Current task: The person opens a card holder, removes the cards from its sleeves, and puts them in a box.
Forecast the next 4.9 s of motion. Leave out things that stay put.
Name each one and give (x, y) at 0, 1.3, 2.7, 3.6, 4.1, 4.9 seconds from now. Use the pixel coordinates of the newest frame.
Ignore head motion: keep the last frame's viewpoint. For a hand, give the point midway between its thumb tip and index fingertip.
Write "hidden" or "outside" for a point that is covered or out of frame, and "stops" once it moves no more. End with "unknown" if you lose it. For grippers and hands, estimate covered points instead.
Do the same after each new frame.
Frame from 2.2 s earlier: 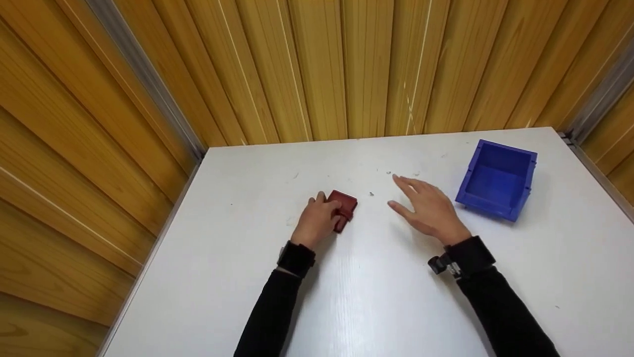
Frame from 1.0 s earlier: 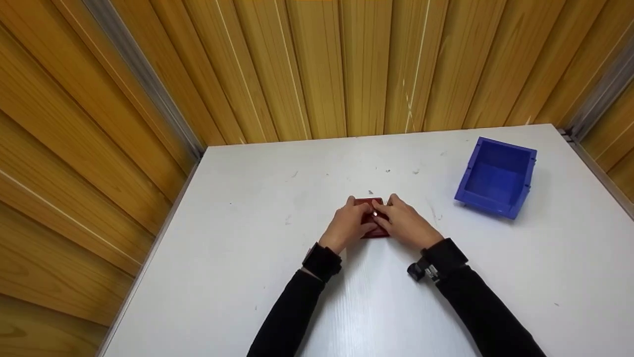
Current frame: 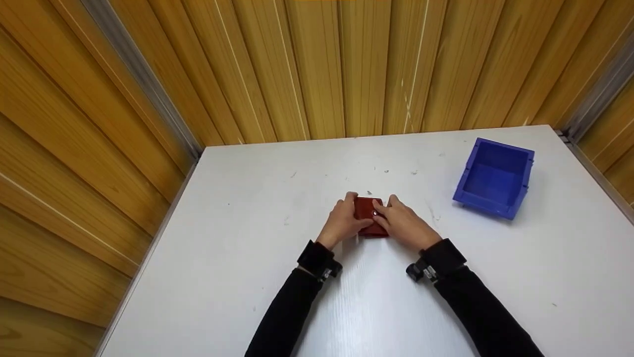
red card holder: (371, 217) (381, 209) (382, 212) (375, 216) stops
left hand: (370, 211) (392, 209) (387, 210) (373, 220) (380, 213) (383, 213)
right hand: (380, 213) (395, 216) (412, 218) stops

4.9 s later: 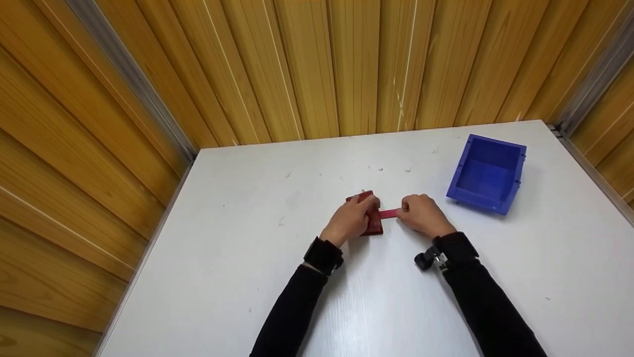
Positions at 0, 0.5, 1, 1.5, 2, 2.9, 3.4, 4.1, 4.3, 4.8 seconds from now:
red card holder: (369, 215) (360, 217) (350, 218) (355, 219) (366, 217) stops
white card with red circles: hidden (363, 215) (363, 215) (368, 215) (380, 214) stops
left hand: (377, 211) (348, 208) (329, 221) (333, 221) (345, 213) (345, 211) (346, 213) (362, 211) (368, 209) (374, 210)
right hand: (409, 218) (410, 217) (411, 218) (416, 217) (427, 218) (389, 208) (388, 215) stops

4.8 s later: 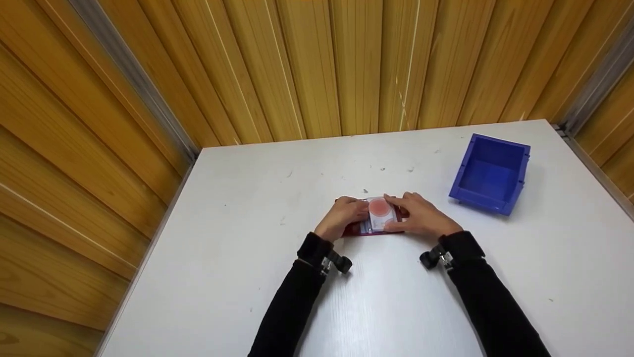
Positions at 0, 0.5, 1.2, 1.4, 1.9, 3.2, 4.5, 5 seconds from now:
white card with red circles: (382, 213) (383, 212) (384, 212) (384, 212) (383, 212) (369, 212) (353, 191) (351, 188)
left hand: (376, 210) (379, 210) (380, 211) (380, 211) (380, 211) (367, 210) (348, 191) (347, 188)

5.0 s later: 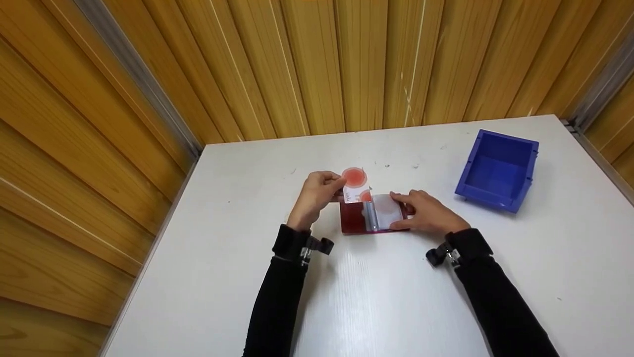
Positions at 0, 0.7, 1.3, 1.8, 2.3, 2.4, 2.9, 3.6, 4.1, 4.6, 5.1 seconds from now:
white card with red circles: (356, 185) (355, 186) (358, 187) (368, 193) (379, 202) (379, 202) (381, 202) (387, 199) (407, 186) (428, 174) (477, 161)
left hand: (351, 185) (351, 185) (353, 186) (364, 193) (379, 201) (380, 202) (380, 202) (381, 202) (376, 205) (367, 213) (364, 218)
right hand: (395, 214) (395, 213) (399, 181) (389, 184) (388, 191) (388, 193) (389, 194) (396, 191) (416, 178) (439, 166) (488, 150)

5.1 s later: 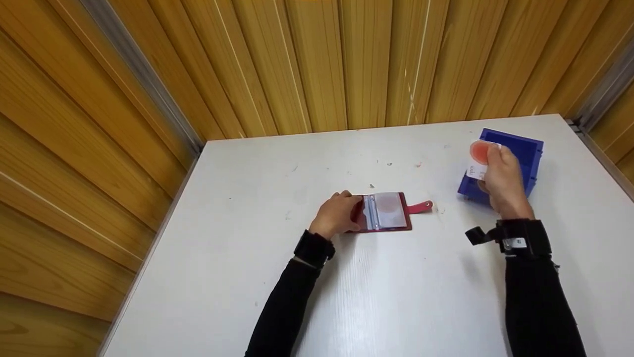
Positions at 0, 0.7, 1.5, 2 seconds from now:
white card with red circles: (480, 160) (511, 157) (498, 167) (491, 172)
right hand: (491, 149) (527, 153) (521, 157) (511, 164)

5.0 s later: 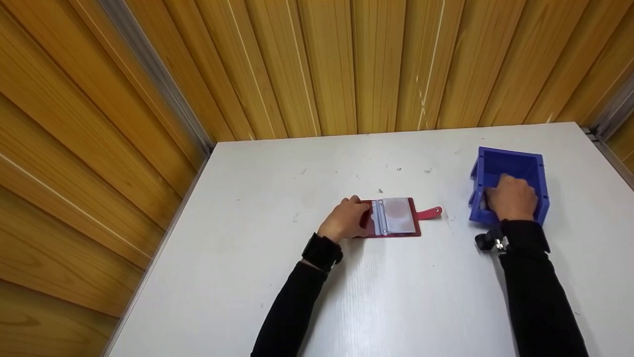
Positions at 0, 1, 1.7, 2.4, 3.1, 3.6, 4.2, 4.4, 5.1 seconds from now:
left hand: (374, 225) (374, 225) (375, 225) (374, 225) (374, 224) (365, 204) (373, 209) (378, 220) (377, 226)
right hand: (502, 189) (447, 170) (403, 207) (404, 215) (409, 217) (396, 211) (388, 214) (392, 212) (407, 217)

